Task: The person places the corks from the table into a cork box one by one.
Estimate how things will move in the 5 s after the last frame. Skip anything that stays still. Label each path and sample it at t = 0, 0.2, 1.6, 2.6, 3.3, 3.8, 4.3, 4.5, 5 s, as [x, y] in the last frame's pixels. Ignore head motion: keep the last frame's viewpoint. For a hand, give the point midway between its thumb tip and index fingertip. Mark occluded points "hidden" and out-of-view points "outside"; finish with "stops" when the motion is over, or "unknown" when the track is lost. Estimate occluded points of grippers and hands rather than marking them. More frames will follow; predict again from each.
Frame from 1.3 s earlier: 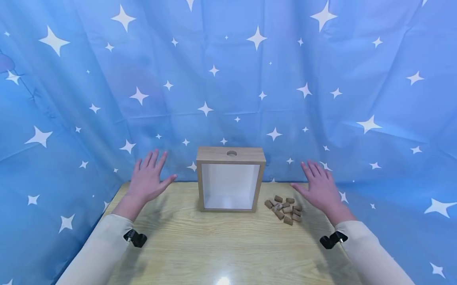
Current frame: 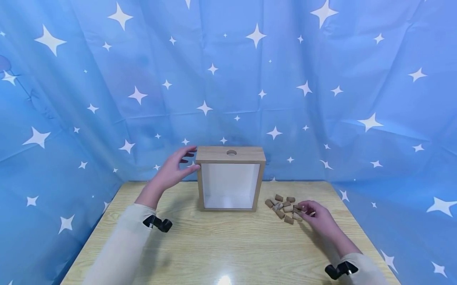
light tan cork: [297, 218] [297, 218] [297, 217] [297, 209] [297, 196] [294, 183] [289, 170] [282, 164] [267, 151]
right hand: [304, 210] [303, 213] [301, 216] [302, 209] [301, 197] [299, 183] [295, 169] [289, 164] [273, 151]

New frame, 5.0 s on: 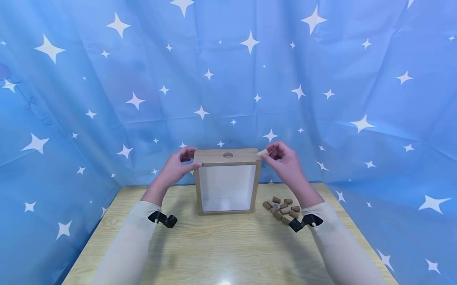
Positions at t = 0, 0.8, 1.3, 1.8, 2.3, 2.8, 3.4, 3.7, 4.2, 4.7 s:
light tan cork: [262, 153] [239, 149] [231, 151] [228, 153] [243, 198] stops
right hand: [269, 153] [247, 149] [238, 151] [235, 152] [236, 154] [254, 156] [281, 177] [288, 189] [293, 215] [290, 220]

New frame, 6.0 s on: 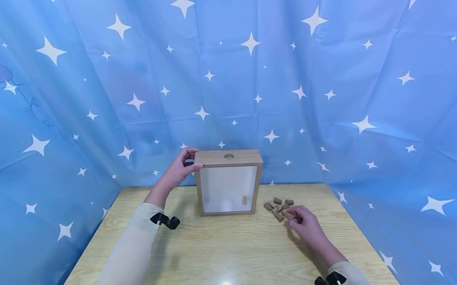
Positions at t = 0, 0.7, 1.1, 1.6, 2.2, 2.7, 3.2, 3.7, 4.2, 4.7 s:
brown cork: [288, 215] [287, 195] [286, 186] [282, 178] [281, 167] [274, 158] [261, 150] [248, 146] [235, 150] [229, 154]
right hand: [294, 217] [292, 196] [290, 186] [287, 179] [288, 169] [282, 159] [270, 150] [256, 146] [243, 149] [237, 152]

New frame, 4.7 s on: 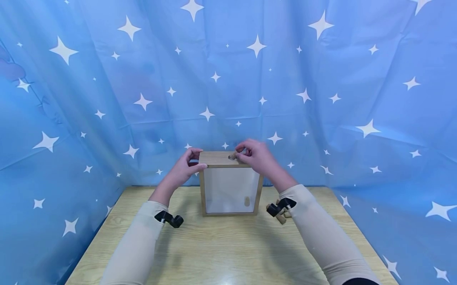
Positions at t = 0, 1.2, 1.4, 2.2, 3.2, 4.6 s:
brown cork: [233, 155] [225, 206] stops
right hand: [241, 153] [263, 156] [271, 158] [292, 187] [301, 211] [300, 212]

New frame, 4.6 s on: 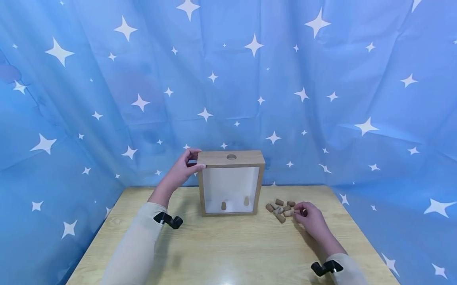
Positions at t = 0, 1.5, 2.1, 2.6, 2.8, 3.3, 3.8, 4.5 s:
brown cork: [296, 211] [282, 168] [275, 156] [260, 152] [253, 151] [240, 152] [233, 156] [234, 201]
right hand: [299, 211] [283, 169] [278, 155] [267, 151] [261, 151] [247, 150] [238, 153] [240, 153]

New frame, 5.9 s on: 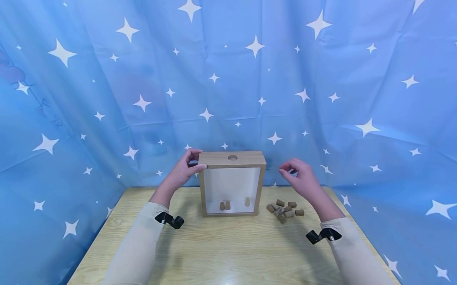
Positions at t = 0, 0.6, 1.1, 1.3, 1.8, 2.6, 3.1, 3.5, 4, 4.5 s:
brown cork: [300, 212] [300, 212] [300, 212] [300, 212] [300, 212] [301, 209] [297, 201] [292, 191] [286, 177] [279, 166]
right hand: [285, 170] [298, 190] [304, 204] [304, 207] [305, 211] [306, 209] [304, 200] [298, 192] [291, 178] [285, 166]

